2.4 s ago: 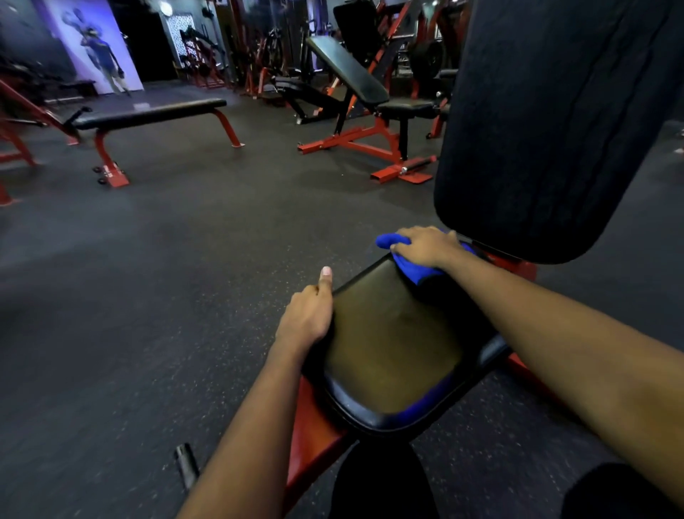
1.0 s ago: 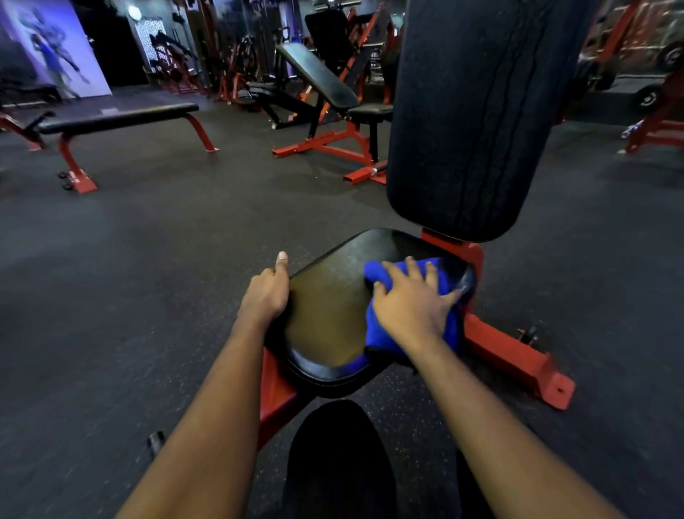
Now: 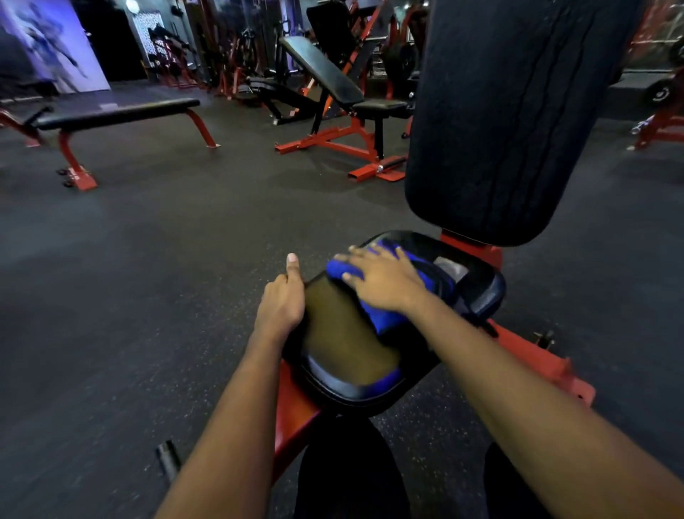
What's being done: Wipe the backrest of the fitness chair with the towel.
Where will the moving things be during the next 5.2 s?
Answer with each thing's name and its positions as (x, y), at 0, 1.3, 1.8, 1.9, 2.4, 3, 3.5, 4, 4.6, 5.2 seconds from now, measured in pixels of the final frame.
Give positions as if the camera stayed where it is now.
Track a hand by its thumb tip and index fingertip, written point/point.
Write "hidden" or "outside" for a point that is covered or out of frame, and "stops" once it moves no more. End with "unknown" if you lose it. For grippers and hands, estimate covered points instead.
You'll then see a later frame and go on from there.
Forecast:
blue microfiber towel: (387, 294) (363, 334) (402, 363) (436, 312) (431, 278) (445, 299) (420, 314) (386, 252) (418, 266) (397, 315)
left hand: (292, 256)/(292, 279) (237, 267)/(268, 310) (262, 268)/(294, 298) (274, 266)/(300, 294) (278, 270)/(279, 279) (271, 272)/(282, 285) (272, 272)/(280, 288) (271, 272)/(287, 290) (269, 273)/(289, 291) (264, 273)/(295, 295)
right hand: (345, 275)/(338, 254) (314, 322)/(304, 300) (359, 337)/(340, 310) (401, 288)/(395, 269) (408, 255)/(408, 241) (413, 276)/(408, 256) (373, 311)/(386, 280) (409, 220)/(406, 202) (378, 267)/(385, 242) (367, 316)/(355, 284)

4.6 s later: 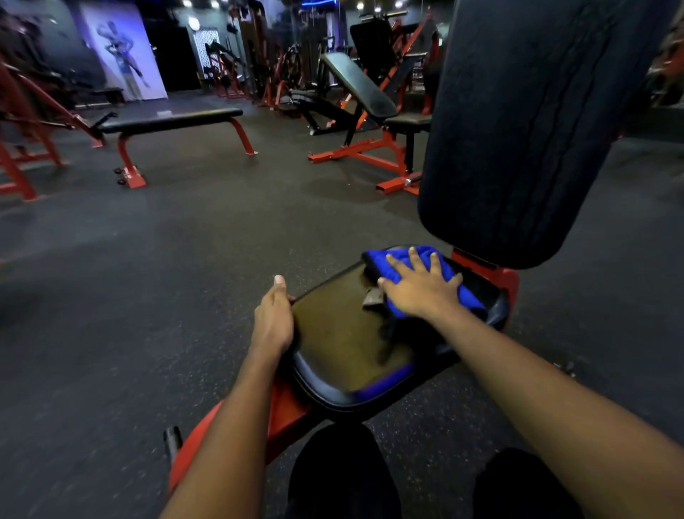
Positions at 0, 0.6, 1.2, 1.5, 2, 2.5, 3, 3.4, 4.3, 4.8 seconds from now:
blue microfiber towel: (420, 282) (391, 328) (444, 330) (487, 309) (471, 287) (430, 261) (412, 257) (397, 253) (315, 304) (312, 322)
left hand: (275, 277)/(294, 296) (269, 276)/(298, 300) (277, 276)/(288, 292) (284, 279)/(287, 290) (304, 273)/(297, 288) (301, 272)/(292, 292) (300, 270)/(291, 291) (268, 275)/(273, 298) (222, 354)/(225, 372) (213, 375)/(217, 383)
right hand: (379, 280)/(390, 256) (361, 326)/(353, 294) (415, 325)/(446, 302) (471, 306)/(500, 289) (469, 281)/(479, 266) (406, 255)/(409, 238) (389, 245)/(392, 236) (383, 246)/(382, 240) (270, 312)/(267, 306) (260, 353)/(255, 328)

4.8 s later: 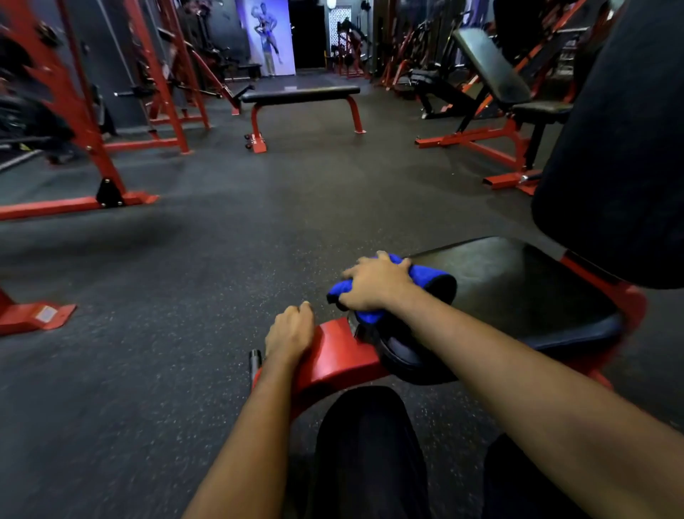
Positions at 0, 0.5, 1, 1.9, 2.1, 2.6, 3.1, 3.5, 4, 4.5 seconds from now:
blue microfiber towel: (393, 287) (398, 312) (427, 338) (473, 309) (547, 297) (499, 314) (580, 268) (625, 186) (615, 205) (614, 209)
left hand: (300, 309)/(301, 318) (306, 313)/(308, 324) (359, 259)/(364, 286) (370, 257)/(371, 263) (371, 257)/(374, 261) (397, 237)/(387, 252) (514, 196)/(513, 205) outside/(602, 171) (662, 197)/(586, 193) (641, 217)/(594, 194)
right hand: (343, 300)/(341, 280) (349, 320)/(342, 298) (381, 346)/(393, 314) (430, 291)/(431, 266) (512, 276)/(520, 255) (522, 272)/(551, 271) (578, 215)/(600, 214) outside outside outside

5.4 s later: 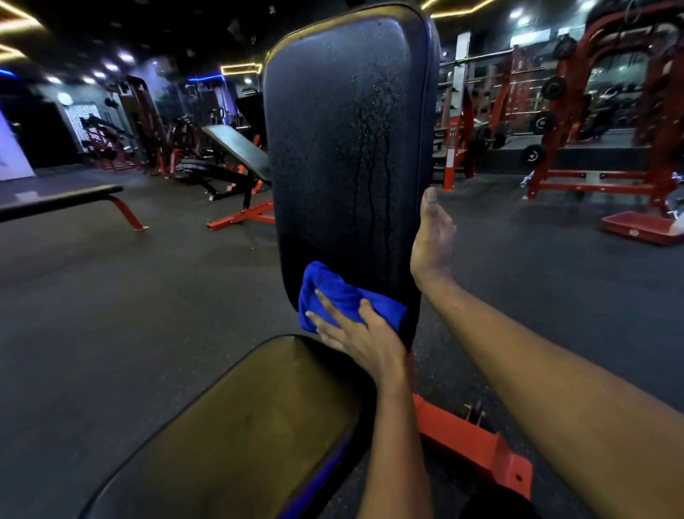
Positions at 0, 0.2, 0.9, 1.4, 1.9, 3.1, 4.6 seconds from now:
blue microfiber towel: (346, 303) (324, 289) (339, 295) (340, 304) (286, 262) (375, 272) (351, 245)
left hand: (365, 302)/(322, 291) (330, 284)/(296, 278) (350, 291)/(310, 282) (361, 304)/(320, 294) (290, 268)/(265, 266) (392, 292)/(384, 242) (381, 242)/(348, 210)
right hand: (427, 193)/(406, 201) (428, 193)/(414, 197) (429, 192)/(411, 208) (426, 190)/(412, 210) (427, 193)/(423, 214) (429, 195)/(403, 217) (425, 183)/(435, 152)

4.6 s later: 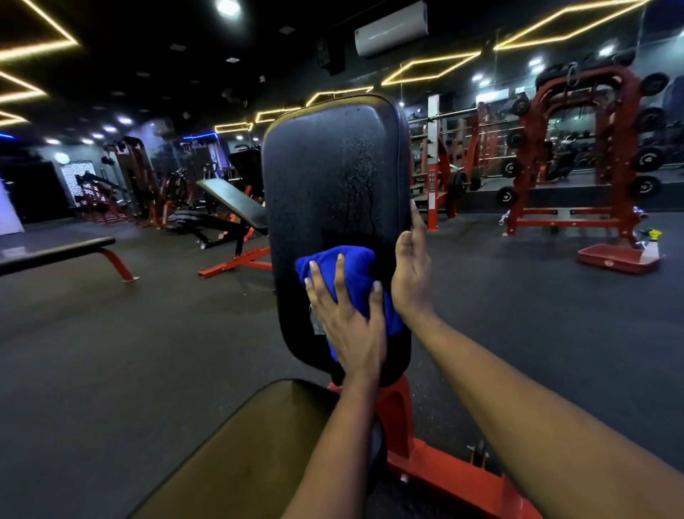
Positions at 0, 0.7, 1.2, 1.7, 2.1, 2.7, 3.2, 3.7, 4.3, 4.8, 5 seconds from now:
blue microfiber towel: (344, 289) (293, 261) (289, 259) (295, 247) (290, 222) (341, 266) (363, 266) (367, 214) (356, 144) (335, 135) (348, 144)
left hand: (371, 284)/(340, 257) (303, 257)/(277, 241) (300, 258)/(273, 241) (315, 252)/(289, 224) (302, 217)/(277, 192) (360, 272)/(342, 235) (389, 270)/(372, 230) (391, 212)/(374, 169) (368, 148)/(367, 97) (354, 133)/(344, 94) (355, 161)/(365, 115)
right hand: (406, 232)/(412, 205) (405, 232)/(413, 207) (406, 230)/(409, 211) (407, 207)/(411, 187) (405, 208)/(409, 189) (409, 214)/(403, 198) (416, 218)/(405, 197) (410, 223)/(409, 198) (417, 208)/(407, 195) (416, 203)/(400, 211) (416, 203)/(399, 215)

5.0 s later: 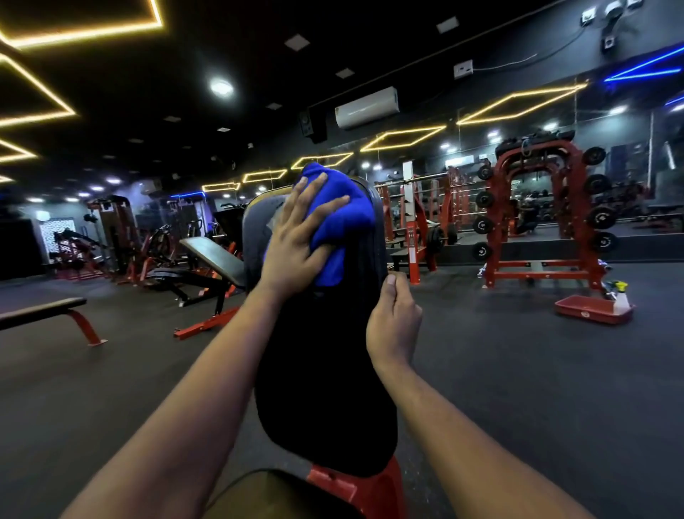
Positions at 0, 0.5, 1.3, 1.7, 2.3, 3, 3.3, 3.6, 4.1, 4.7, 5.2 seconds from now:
blue microfiber towel: (326, 223) (307, 214) (289, 238) (265, 229) (261, 283) (326, 275) (342, 271) (333, 329) (294, 331) (272, 337) (281, 367)
left hand: (333, 238)/(342, 197) (323, 218)/(316, 184) (302, 248)/(293, 212) (278, 219)/(255, 198) (270, 290)/(252, 265) (357, 269)/(339, 230) (367, 283)/(358, 238) (357, 331)/(345, 287) (311, 336)/(295, 298) (290, 337)/(268, 310) (292, 346)/(268, 323)
right hand: (394, 278)/(378, 289) (394, 280)/(380, 295) (393, 272)/(377, 285) (392, 234)/(373, 246) (391, 234)/(370, 250) (386, 249)/(373, 243) (389, 251)/(372, 249) (388, 255)/(378, 247) (388, 275)/(387, 261) (384, 275)/(389, 261) (383, 274)/(382, 265)

